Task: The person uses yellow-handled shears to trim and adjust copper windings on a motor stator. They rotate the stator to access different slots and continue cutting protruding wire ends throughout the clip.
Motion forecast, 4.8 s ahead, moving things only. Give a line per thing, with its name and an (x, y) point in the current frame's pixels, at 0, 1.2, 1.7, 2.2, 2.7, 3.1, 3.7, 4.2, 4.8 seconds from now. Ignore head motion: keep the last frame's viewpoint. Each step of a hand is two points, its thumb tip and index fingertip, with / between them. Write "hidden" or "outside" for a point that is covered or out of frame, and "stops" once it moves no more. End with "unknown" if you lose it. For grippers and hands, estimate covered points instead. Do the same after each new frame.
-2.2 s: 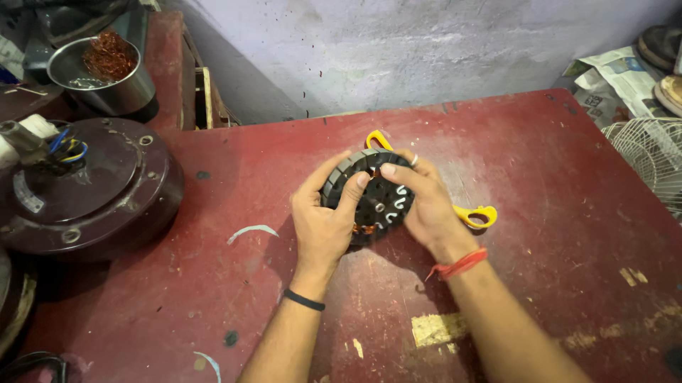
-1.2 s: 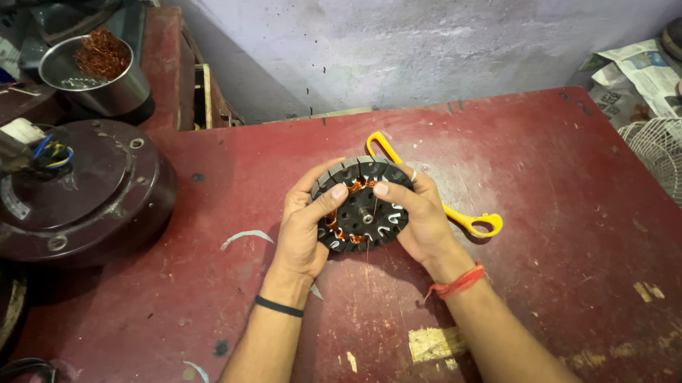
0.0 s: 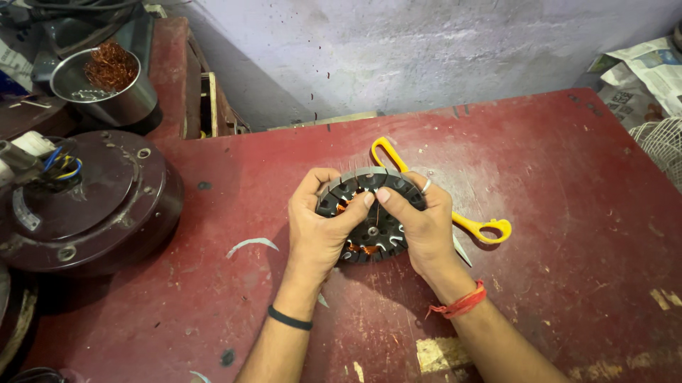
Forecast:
black round motor stator with copper windings: (371, 215) (375, 213) (376, 214) (388, 210) (379, 208) (373, 207) stops
yellow-handled shears: (434, 202) (434, 202) (437, 202) (539, 154) (412, 263) (426, 280) (473, 242) (498, 185) (471, 266)
left hand: (369, 196)/(350, 184) (358, 194)/(355, 179) (357, 191)/(364, 183) (385, 193)/(374, 179) (378, 194)/(374, 179) (360, 186)/(351, 178) (380, 195)/(362, 165) (374, 201)/(382, 181) (378, 199)/(372, 186)
right hand: (383, 194)/(384, 188) (392, 191)/(388, 186) (435, 211)/(429, 187) (506, 142)/(525, 143) (399, 214)/(433, 220) (398, 227)/(412, 230) (422, 215)/(426, 203) (454, 187)/(456, 188) (428, 228)/(445, 224)

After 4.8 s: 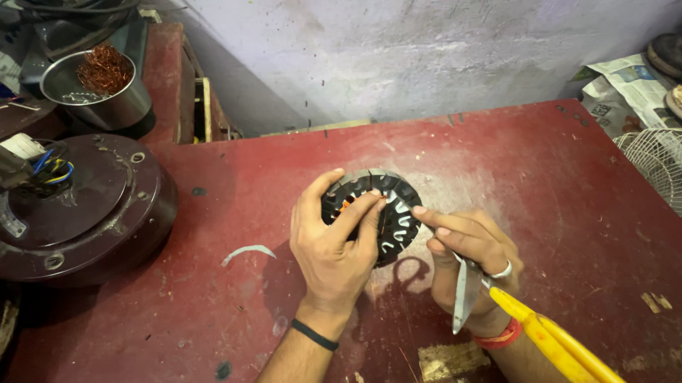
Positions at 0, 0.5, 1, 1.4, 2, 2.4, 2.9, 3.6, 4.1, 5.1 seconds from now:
black round motor stator with copper windings: (373, 217) (374, 216) (370, 217) (372, 217) (372, 215) (349, 214) (371, 227) (378, 226) (376, 224) (372, 225)
yellow-handled shears: (475, 274) (461, 267) (448, 267) (436, 264) (459, 275) (475, 261) (464, 194) (432, 167) (408, 162) (407, 164)
left hand: (379, 207)/(373, 193) (377, 209)/(373, 196) (379, 205)/(367, 196) (369, 218)/(376, 200) (383, 210)/(375, 199) (369, 204)/(334, 195) (369, 223)/(359, 208) (379, 221)/(369, 202) (374, 216)/(364, 198) (363, 214)/(365, 205)
right hand: (431, 236)/(448, 232) (417, 236)/(435, 228) (406, 239)/(423, 228) (398, 243)/(412, 231) (411, 228)/(419, 221) (435, 213)/(438, 210) (438, 186)/(440, 186) (418, 167)/(417, 176) (389, 156)/(391, 165) (391, 166)/(393, 172)

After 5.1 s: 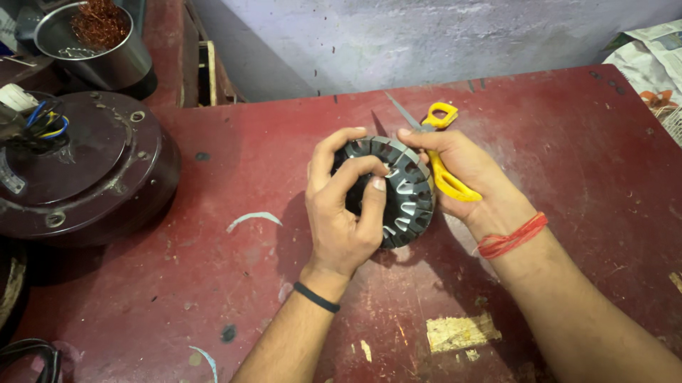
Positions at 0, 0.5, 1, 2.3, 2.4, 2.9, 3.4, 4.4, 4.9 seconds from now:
black round motor stator with copper windings: (386, 191) (385, 192) (400, 194) (412, 187) stops
yellow-handled shears: (424, 131) (424, 132) (561, 94) (548, 173) (533, 183) (547, 181) (514, 186) (499, 191) (556, 177)
left hand: (377, 179)/(379, 170) (377, 180)/(382, 168) (382, 179)/(368, 158) (407, 188)/(391, 145) stops
right hand: (407, 134)/(408, 140) (406, 139)/(403, 143) (490, 97)/(512, 96) (468, 164)/(489, 169) (464, 173)/(490, 179) (468, 162)/(499, 174) (444, 165)/(469, 178) (441, 160)/(469, 186) (486, 153)/(497, 172)

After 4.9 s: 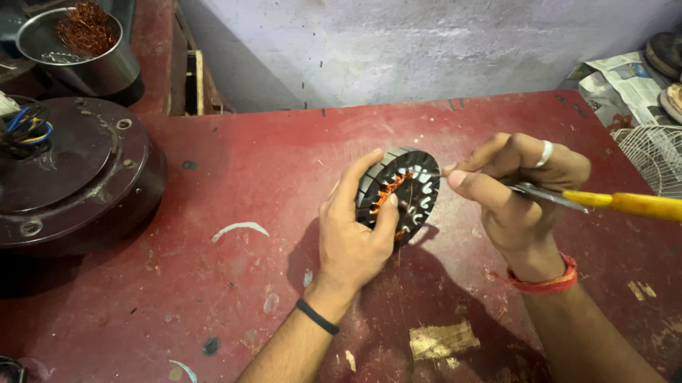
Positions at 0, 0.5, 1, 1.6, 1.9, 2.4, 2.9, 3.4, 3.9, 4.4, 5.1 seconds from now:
yellow-handled shears: (530, 190) (538, 175) (532, 206) (484, 241) (495, 220) (510, 210) (488, 226) (471, 225) (500, 206) (518, 202) (524, 206)
right hand: (466, 166)/(476, 185) (459, 170)/(471, 183) (457, 170)/(478, 191) (423, 207)/(452, 222) (431, 195)/(463, 211) (439, 183)/(469, 202) (424, 196)/(456, 214) (418, 200)/(451, 213) (434, 179)/(465, 201) (448, 177)/(475, 197) (449, 181)/(479, 202)

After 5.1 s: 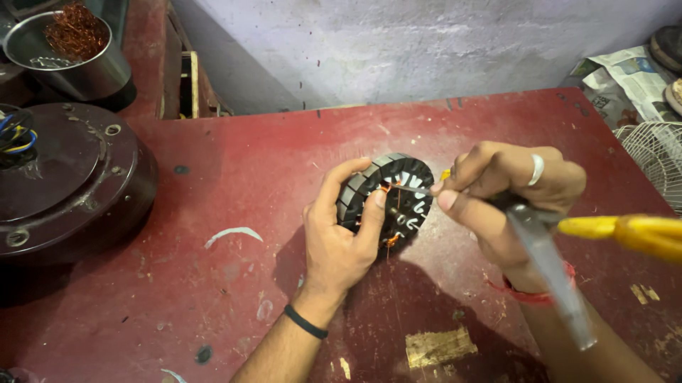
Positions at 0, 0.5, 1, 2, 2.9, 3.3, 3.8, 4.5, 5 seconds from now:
black round motor stator with copper windings: (386, 203) (383, 203) (382, 204) (397, 197) (398, 197) (399, 197) (399, 194) (400, 199) (398, 200)
yellow-handled shears: (522, 214) (484, 231) (462, 235) (506, 170) (504, 211) (513, 222) (491, 228) (536, 206) (510, 206)
left hand: (380, 193)/(368, 164) (381, 196)/(368, 165) (378, 197)/(367, 167) (398, 199)/(381, 165) (398, 195)/(385, 162) (395, 193)/(385, 162) (394, 193)/(385, 162) (393, 195)/(386, 161) (398, 200)/(377, 169)
right hand: (445, 188)/(476, 209) (414, 198)/(453, 217) (409, 205)/(443, 220) (456, 154)/(473, 173) (452, 184)/(484, 204) (440, 187)/(475, 212) (431, 183)/(470, 208) (467, 165)/(482, 191) (450, 177)/(488, 197)

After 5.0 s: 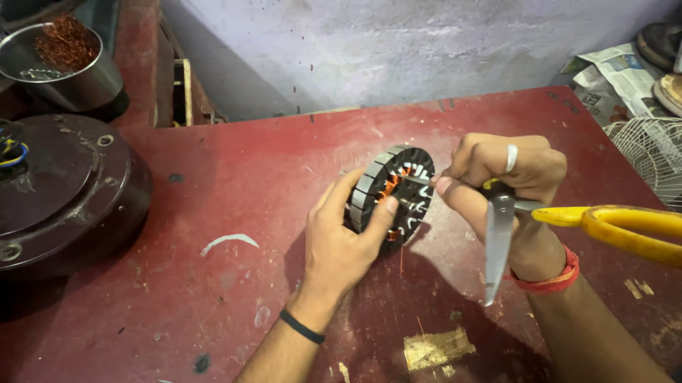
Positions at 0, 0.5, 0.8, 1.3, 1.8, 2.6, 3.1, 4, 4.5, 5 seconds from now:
black round motor stator with copper windings: (391, 199) (371, 203) (366, 203) (370, 204) (368, 204) (367, 205) (367, 204) (370, 203) (374, 201) (376, 200)
yellow-handled shears: (502, 202) (520, 201) (490, 220) (465, 223) (462, 225) (437, 242) (437, 232) (443, 225) (534, 153) (509, 166)
left hand: (391, 199)/(369, 168) (369, 192)/(356, 172) (357, 193)/(353, 167) (362, 198)/(357, 167) (351, 200)/(357, 167) (364, 186)/(359, 170) (365, 185)/(361, 168) (362, 194)/(363, 168) (375, 205)/(363, 162) (386, 205)/(368, 167)
right hand: (442, 175)/(480, 194) (452, 165)/(481, 194) (423, 181)/(456, 205) (408, 190)/(443, 210) (406, 190)/(441, 211) (391, 197)/(416, 214) (393, 200)/(423, 215) (397, 192)/(418, 206) (483, 139)/(506, 171) (465, 151)/(480, 181)

